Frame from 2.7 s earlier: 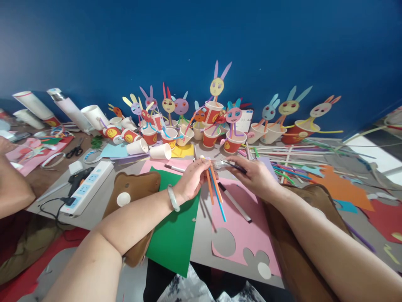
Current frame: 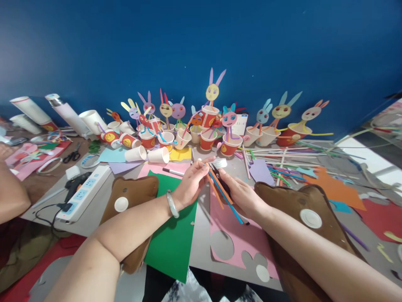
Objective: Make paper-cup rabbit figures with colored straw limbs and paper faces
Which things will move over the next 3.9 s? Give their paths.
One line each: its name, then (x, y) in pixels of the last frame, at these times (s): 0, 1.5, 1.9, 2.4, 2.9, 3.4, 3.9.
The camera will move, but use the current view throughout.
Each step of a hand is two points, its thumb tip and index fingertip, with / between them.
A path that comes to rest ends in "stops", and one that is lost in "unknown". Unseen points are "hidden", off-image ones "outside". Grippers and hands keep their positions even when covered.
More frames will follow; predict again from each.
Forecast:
bunch of orange and blue straws: (221, 190) (222, 195) (222, 195) (223, 198) (219, 197) (215, 198) (209, 192)
small dark-handled snips: (218, 174) (239, 170) (238, 169) (238, 167) (240, 167) (239, 174) (234, 177)
roll of clear tape: (220, 164) (224, 167) (222, 166) (221, 166) (220, 169) (223, 173) (219, 169)
left hand: (211, 165)/(208, 173) (216, 173)/(215, 178) (220, 176)/(217, 182) (218, 173)/(213, 178) (213, 167)/(210, 171) (209, 167)/(214, 167) (204, 164)/(211, 163)
right hand: (220, 169)/(216, 184) (227, 167)/(229, 170) (227, 165)/(228, 169) (229, 165)/(229, 168) (228, 166)/(229, 168) (233, 174)/(228, 175) (233, 172)/(224, 173)

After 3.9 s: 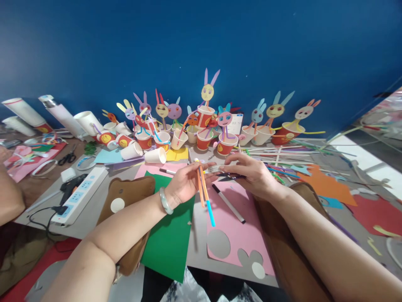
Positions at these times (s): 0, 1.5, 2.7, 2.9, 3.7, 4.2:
bunch of orange and blue straws: (205, 191) (215, 185) (212, 186) (212, 188) (210, 187) (206, 188)
roll of clear tape: (215, 169) (229, 161) stops
left hand: (200, 163)/(207, 163) (212, 171)/(211, 169) (210, 168)/(208, 172) (209, 167)/(207, 173) (213, 172)/(209, 177) (214, 173)/(207, 178)
right hand: (228, 171)/(220, 172) (215, 174)/(217, 174) (208, 176)/(211, 180) (208, 177)/(210, 181) (210, 179)/(212, 182) (205, 187)/(208, 192)

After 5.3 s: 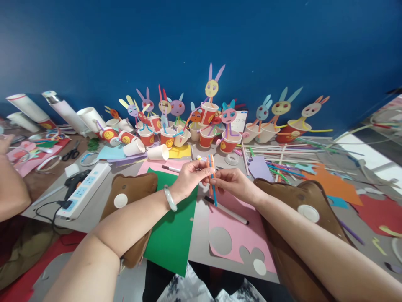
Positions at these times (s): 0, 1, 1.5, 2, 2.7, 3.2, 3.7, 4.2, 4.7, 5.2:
bunch of orange and blue straws: (212, 180) (213, 184) (215, 181) (209, 179) (217, 167) (225, 167) (233, 175) stops
white paper cup: (158, 153) (158, 153) (158, 153) (158, 153) (158, 153) (162, 153) (175, 148) (215, 166) (214, 171) (215, 185)
left hand: (216, 167)/(211, 170) (209, 159)/(210, 167) (205, 155)/(208, 165) (212, 162)/(214, 172) (217, 175)/(212, 154) (162, 151)/(160, 141) (181, 156)/(179, 141) (218, 181)/(213, 151) (213, 160)/(216, 166) (218, 179)/(216, 176)
right hand: (209, 181)/(212, 188) (207, 189)/(211, 196) (209, 186)/(213, 194) (208, 187)/(212, 195) (217, 171)/(214, 161) (226, 170)/(223, 159) (220, 167)/(219, 159) (216, 175)/(219, 160) (224, 168)/(224, 166) (222, 166)/(222, 173)

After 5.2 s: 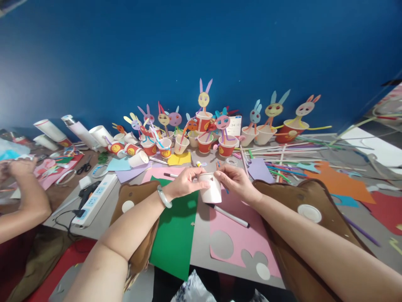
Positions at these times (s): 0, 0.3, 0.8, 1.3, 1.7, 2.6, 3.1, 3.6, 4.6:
small dark-handled snips: (231, 177) (231, 177) (231, 177) (231, 177) (231, 177) (231, 175) (232, 175) (227, 181) (218, 173)
white paper cup: (210, 188) (196, 160) (189, 157) (189, 155) (186, 154) (194, 157) (197, 163) (203, 168) (197, 160)
left hand: (212, 183)/(211, 180) (192, 156)/(192, 154) (181, 150)/(185, 147) (179, 149)/(183, 146) (175, 148)/(178, 147) (183, 149)/(188, 147) (188, 152)/(193, 153) (203, 169)/(204, 163) (193, 157)/(193, 153)
right hand: (215, 170)/(217, 177) (223, 162)/(221, 161) (218, 181)/(216, 182) (231, 157)/(232, 151) (224, 176)/(226, 178) (240, 176)/(240, 173) (215, 172)/(222, 170) (218, 178)/(215, 178) (213, 171)/(220, 177)

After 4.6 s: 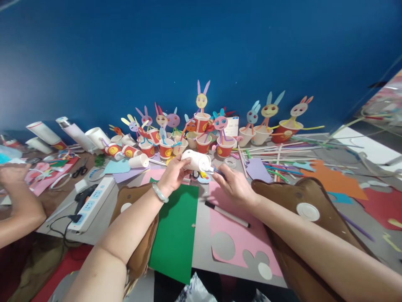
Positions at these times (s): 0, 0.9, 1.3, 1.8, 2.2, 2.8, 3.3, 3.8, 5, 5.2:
small dark-handled snips: (218, 174) (211, 174) (212, 175) (218, 180) (215, 180) (220, 172) (216, 173) (216, 174) (226, 174) (229, 173)
left hand: (192, 158)/(192, 154) (192, 160)/(192, 155) (193, 161)/(193, 154) (193, 161)/(193, 157) (199, 166)/(200, 161) (187, 154)/(189, 151) (191, 157)/(193, 156) (192, 157)/(195, 155) (192, 157)/(195, 156) (196, 160)/(199, 159)
right hand: (213, 172)/(220, 178) (209, 176)/(215, 181) (210, 176)/(214, 181) (209, 186)/(215, 181) (218, 183)/(212, 177) (216, 174)/(220, 175) (213, 175)/(216, 178) (213, 176)/(216, 179) (216, 176)/(225, 177) (212, 177)/(228, 177)

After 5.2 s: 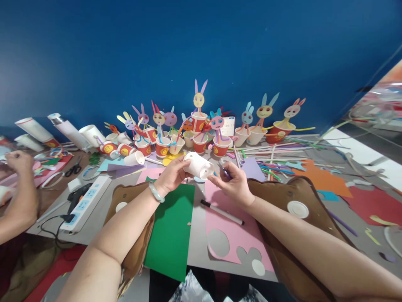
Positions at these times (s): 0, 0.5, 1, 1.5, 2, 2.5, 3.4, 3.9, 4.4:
small dark-handled snips: (224, 172) (222, 170) (222, 169) (222, 167) (216, 169) (213, 172) (212, 171) (215, 169) (213, 171)
white paper cup: (198, 165) (201, 166) (201, 166) (197, 163) (199, 168) (200, 174) (201, 175) stops
left hand: (192, 159)/(196, 158) (194, 161)/(198, 161) (196, 163)/(199, 160) (194, 160)/(195, 158) (201, 169)/(197, 172) (207, 174)/(202, 177) (206, 175)/(206, 174) stops
right hand: (208, 175)/(223, 176) (209, 173)/(218, 176) (211, 172)/(217, 175) (211, 165)/(216, 172) (212, 171)/(215, 171) (209, 173)/(213, 176) (209, 172)/(215, 179) (213, 168)/(217, 177) (209, 173)/(215, 179)

